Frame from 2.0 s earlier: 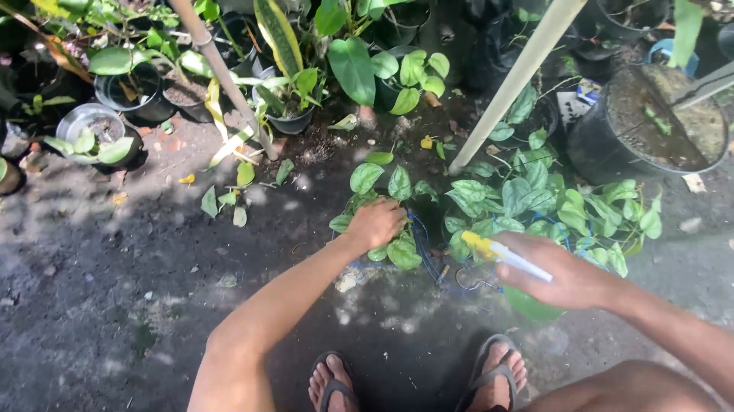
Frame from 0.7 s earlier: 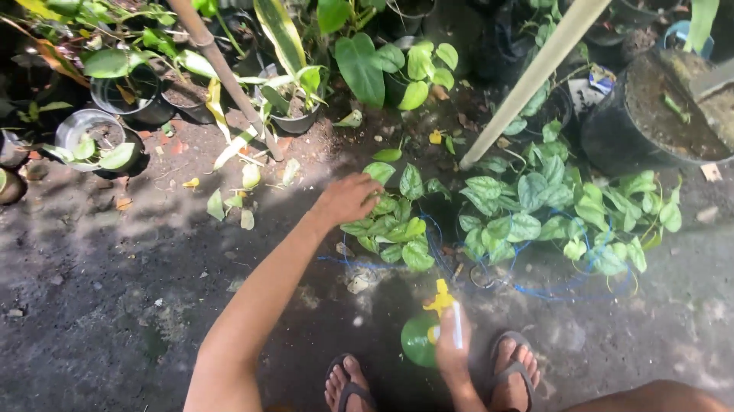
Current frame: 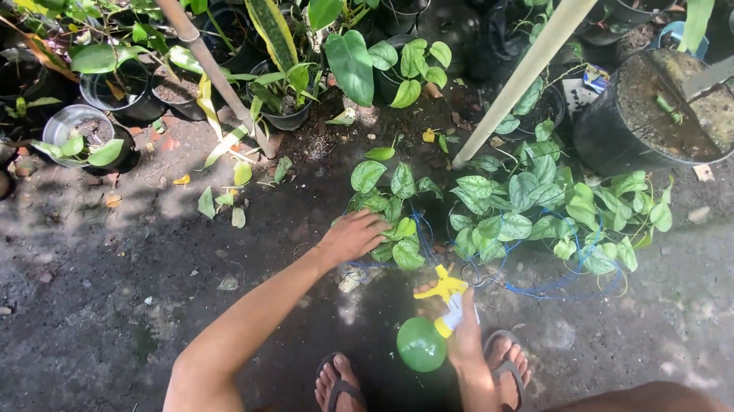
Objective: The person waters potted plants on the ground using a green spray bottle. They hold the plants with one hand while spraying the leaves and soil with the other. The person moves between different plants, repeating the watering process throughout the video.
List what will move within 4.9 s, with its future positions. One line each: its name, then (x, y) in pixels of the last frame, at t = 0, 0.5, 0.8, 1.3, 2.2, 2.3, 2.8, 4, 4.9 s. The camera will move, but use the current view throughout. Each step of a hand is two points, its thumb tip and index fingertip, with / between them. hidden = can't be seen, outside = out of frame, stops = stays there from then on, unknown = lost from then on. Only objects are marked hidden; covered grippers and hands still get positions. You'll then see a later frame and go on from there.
green spray bottle with yellow nozzle: (431, 330) (435, 331) (411, 344) (410, 327) (395, 329) (408, 326) (394, 337) (402, 333) (387, 336)
left hand: (382, 238)/(390, 225) (370, 225)/(385, 215) (379, 221)/(384, 215) (382, 233)/(386, 221) (367, 213)/(366, 204) (363, 218)/(363, 199) (359, 209)/(368, 199) (384, 234)/(386, 225) (341, 236)/(349, 211)
right hand: (469, 288)/(433, 283) (472, 281)/(434, 286) (446, 292)/(407, 297) (446, 300)/(421, 291) (427, 308)/(405, 296) (445, 306)/(423, 289) (427, 309)/(409, 308) (434, 305)/(409, 301) (406, 315)/(389, 306)

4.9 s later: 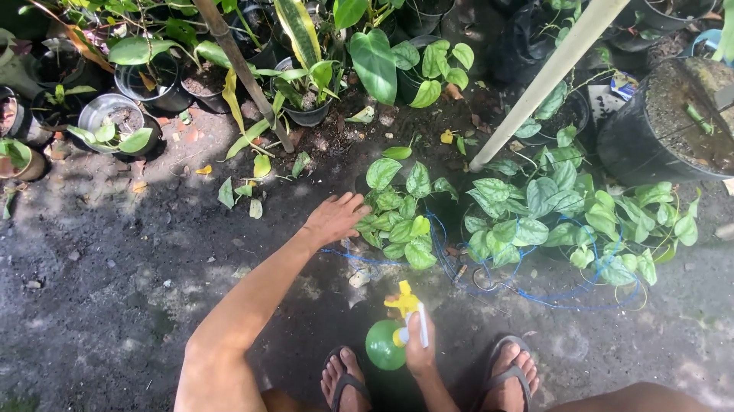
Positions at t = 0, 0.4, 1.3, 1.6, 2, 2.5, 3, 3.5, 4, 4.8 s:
green spray bottle with yellow nozzle: (396, 333) (409, 327) stops
left hand: (355, 232)/(364, 208) (364, 225)/(366, 207) (393, 234)/(390, 218) (395, 234)/(398, 222) (390, 242)/(390, 221) (375, 225)/(374, 211) stops
right hand: (416, 313)/(399, 304) (438, 313)/(416, 301) (434, 324)/(423, 313) (437, 323)/(418, 321) (444, 321)/(423, 317) (425, 318)/(400, 310) (445, 328)/(421, 318) (434, 333)/(411, 320) (427, 329)/(412, 320) (420, 329)/(413, 313)

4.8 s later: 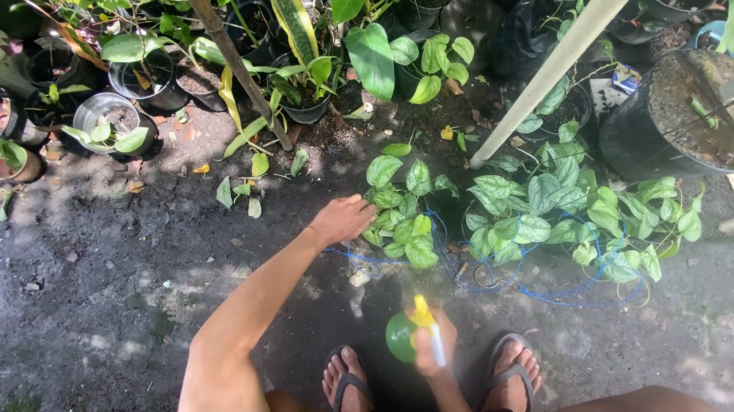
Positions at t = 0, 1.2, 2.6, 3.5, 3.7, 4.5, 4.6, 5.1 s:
green spray bottle with yellow nozzle: (412, 333) (391, 348) (367, 312) (382, 313) (397, 303) (400, 300) (390, 303) (401, 292)
left hand: (373, 220)/(377, 206) (366, 221)/(371, 205) (363, 226)/(367, 215) (336, 224)/(331, 225) (336, 225)/(331, 225) (353, 207)/(356, 198) (349, 211)/(353, 202) (350, 217)/(355, 208)
right hand: (422, 330)/(414, 313) (399, 346)/(382, 334) (368, 310)/(361, 283) (370, 312)/(383, 292) (380, 300)/(399, 280) (386, 297)/(398, 279) (383, 297)/(391, 284) (396, 284)/(401, 270)

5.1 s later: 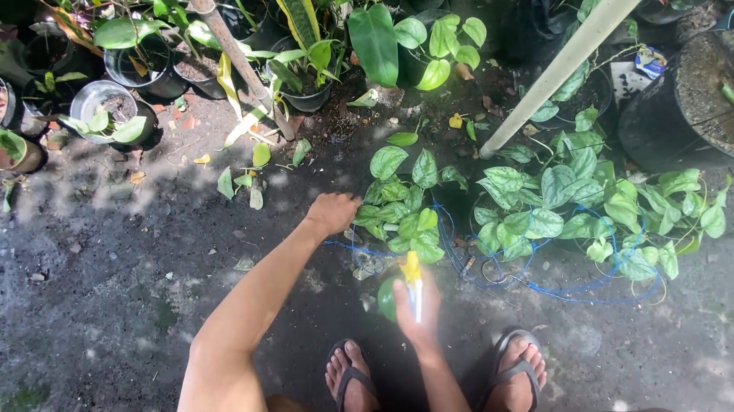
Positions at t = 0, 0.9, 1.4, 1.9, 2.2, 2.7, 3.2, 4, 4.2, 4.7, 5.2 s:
left hand: (351, 210)/(357, 200) (366, 205)/(363, 188) (381, 224)/(394, 206) (367, 206)/(367, 197) (371, 214)/(372, 203) (376, 208)/(373, 202) (382, 214)/(375, 204) (386, 206)/(376, 194) (387, 206)/(379, 207) (381, 209)/(377, 209) (376, 206)/(373, 206)
right hand: (398, 282)/(404, 267) (382, 293)/(402, 272) (413, 305)/(421, 273) (431, 260)/(435, 254) (439, 262)/(448, 257) (430, 257)/(437, 250) (430, 264)/(429, 261) (425, 265)/(422, 265) (425, 265)/(422, 265) (438, 248)/(441, 238) (429, 259)/(429, 253)

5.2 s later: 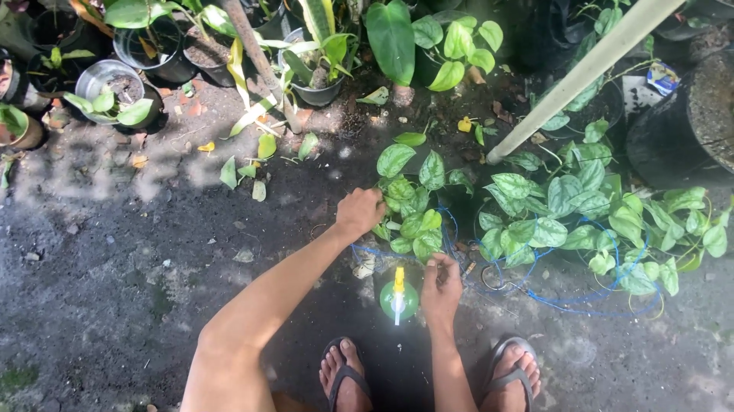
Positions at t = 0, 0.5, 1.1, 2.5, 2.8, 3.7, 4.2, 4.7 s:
green spray bottle with yellow nozzle: (399, 298) (399, 298) (399, 298) (580, 319) (586, 329) stops
potted silver-green vine with blue wire hanger: (518, 220) (518, 220) (518, 220) (518, 220) (518, 220) (519, 228) (498, 250) (515, 252)
left hand: (382, 208)/(378, 208) (379, 203)/(374, 210) (395, 186)/(385, 196) (492, 232)/(486, 232) (515, 204)/(508, 211) (543, 180)/(541, 182) (513, 187)/(507, 192) (476, 224)/(480, 221)
right hand: (433, 265)/(433, 258) (433, 266)/(432, 260) (426, 272)/(424, 266) (558, 320)/(630, 320) (571, 280)/(583, 272) (526, 247)/(531, 243) (534, 275)/(530, 262) (546, 270)/(541, 259)

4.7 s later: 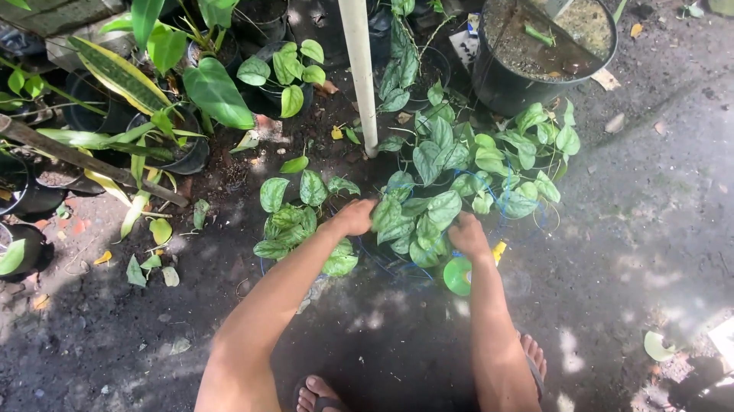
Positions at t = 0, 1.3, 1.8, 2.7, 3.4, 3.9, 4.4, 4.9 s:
potted silver-green vine with blue wire hanger: (413, 225) (402, 215) (393, 211) stops
left hand: (368, 217)/(374, 212) (396, 232)/(400, 221) (364, 180)/(364, 178) (385, 207)/(385, 201) (379, 229)/(375, 220) (372, 212)/(367, 206) (362, 196)/(372, 177) (370, 203)/(376, 199)
right hand: (444, 229)/(440, 221) (420, 237)/(425, 236) (447, 243)/(450, 245) (395, 236)/(391, 225) (402, 203)/(405, 197) (404, 210)/(412, 202) (406, 219)/(398, 218) (401, 201)/(408, 199)

